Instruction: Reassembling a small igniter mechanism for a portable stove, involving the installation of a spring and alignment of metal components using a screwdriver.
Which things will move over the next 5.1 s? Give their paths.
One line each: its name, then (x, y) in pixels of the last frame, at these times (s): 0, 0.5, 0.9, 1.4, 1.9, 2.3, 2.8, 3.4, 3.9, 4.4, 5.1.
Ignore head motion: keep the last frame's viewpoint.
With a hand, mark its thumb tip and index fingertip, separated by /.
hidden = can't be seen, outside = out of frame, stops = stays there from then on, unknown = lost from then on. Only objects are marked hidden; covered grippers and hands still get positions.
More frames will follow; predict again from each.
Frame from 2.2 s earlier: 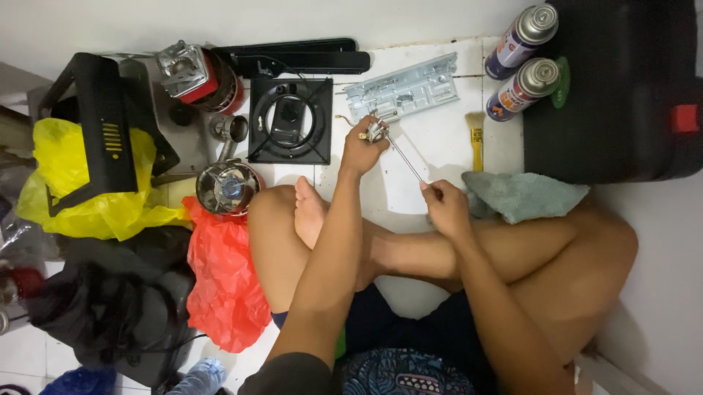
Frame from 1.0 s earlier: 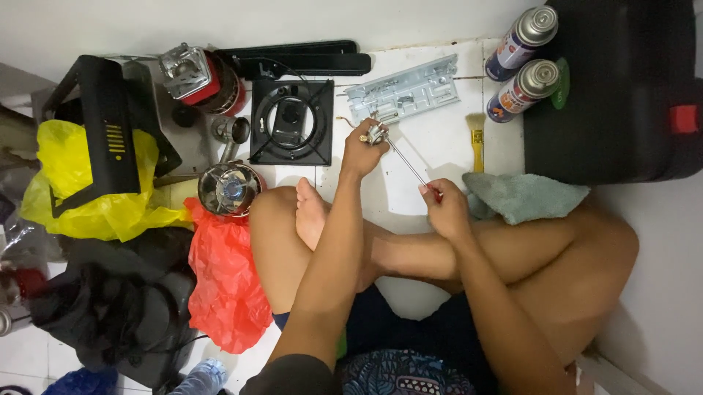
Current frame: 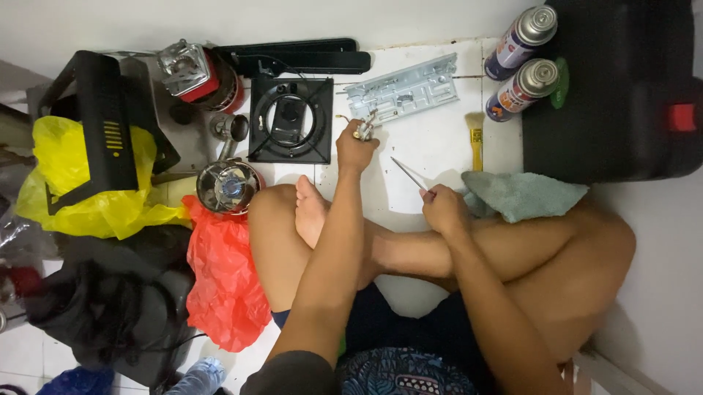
small metal stove valve assembly with copper tube: (365, 129) (375, 136) (377, 137) (376, 137) (384, 131) (383, 129) (385, 131) (387, 135) (385, 134) (382, 135) (380, 138)
long screwdriver with red handle: (417, 183) (417, 183) (418, 184) (423, 177) (420, 168) (417, 170) (417, 172) (417, 177) stops
left hand: (374, 142)/(367, 128) (385, 152)/(375, 133) (384, 154)/(376, 136) (386, 150)/(374, 135) (400, 143)/(397, 123) (397, 140)/(395, 127) (394, 141)/(393, 128) (395, 148)/(395, 134) (392, 145)/(392, 132) (389, 145)/(388, 131) (384, 150)/(380, 134)
right hand: (428, 195)/(428, 199) (428, 196)/(429, 199) (429, 194)/(430, 197) (431, 186)/(433, 193) (428, 182)/(425, 188) (425, 185)/(422, 190) (429, 184)/(420, 192) (426, 185)/(419, 205) (426, 186)/(420, 209) (422, 185)/(418, 206) (413, 188)/(425, 200)

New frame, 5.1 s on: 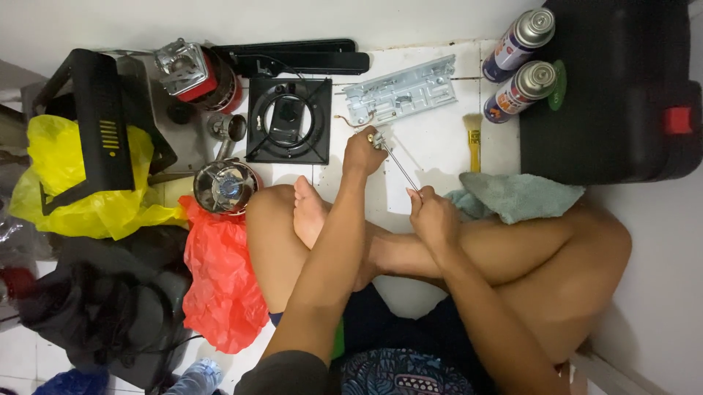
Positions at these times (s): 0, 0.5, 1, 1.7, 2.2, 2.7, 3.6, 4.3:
right hand: (410, 190)/(422, 203) (415, 189)/(424, 194) (417, 184)/(427, 189) (422, 184)/(428, 194) (428, 181)/(425, 199) (415, 192)/(430, 193) (421, 187)/(424, 200) (422, 187)/(421, 199)

